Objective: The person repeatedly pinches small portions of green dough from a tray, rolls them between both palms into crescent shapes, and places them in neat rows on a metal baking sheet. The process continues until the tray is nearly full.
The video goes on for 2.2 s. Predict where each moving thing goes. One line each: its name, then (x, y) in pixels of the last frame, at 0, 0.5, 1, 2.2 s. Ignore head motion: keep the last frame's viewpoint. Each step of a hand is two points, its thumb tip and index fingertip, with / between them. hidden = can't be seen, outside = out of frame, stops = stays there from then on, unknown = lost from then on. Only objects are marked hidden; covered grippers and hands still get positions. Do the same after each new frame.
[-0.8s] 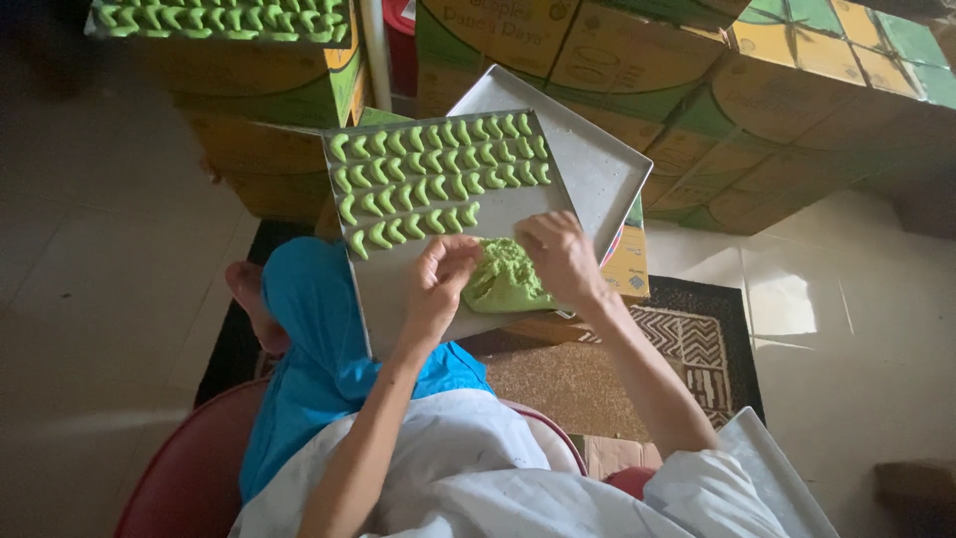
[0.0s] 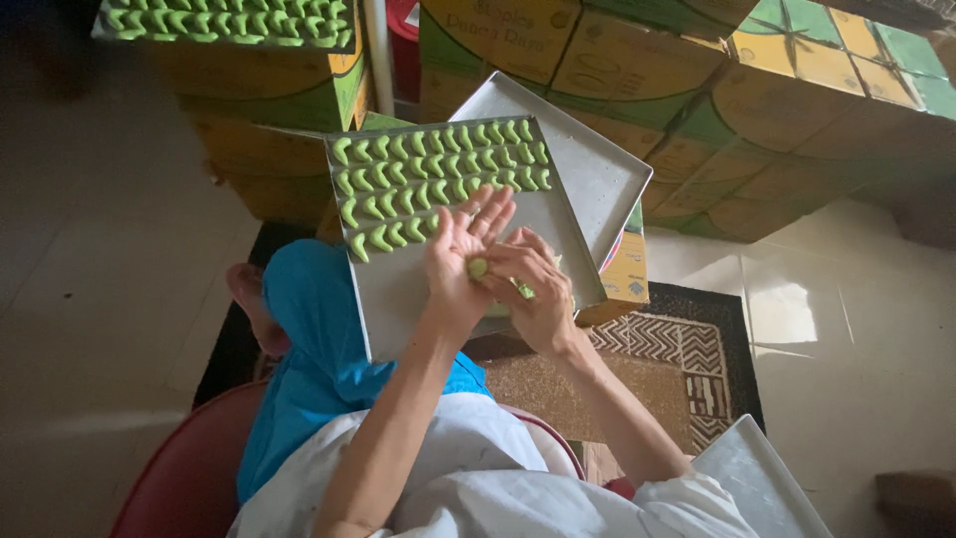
small piece of green dough: (478, 269) hidden hidden (446, 297)
left hand: (434, 205)/(484, 184) (453, 214)/(502, 194) (430, 209)/(488, 182) (368, 220)/(430, 183)
right hand: (481, 276)/(482, 268) (482, 265)/(478, 238) (465, 323)/(448, 243) (475, 360)/(447, 288)

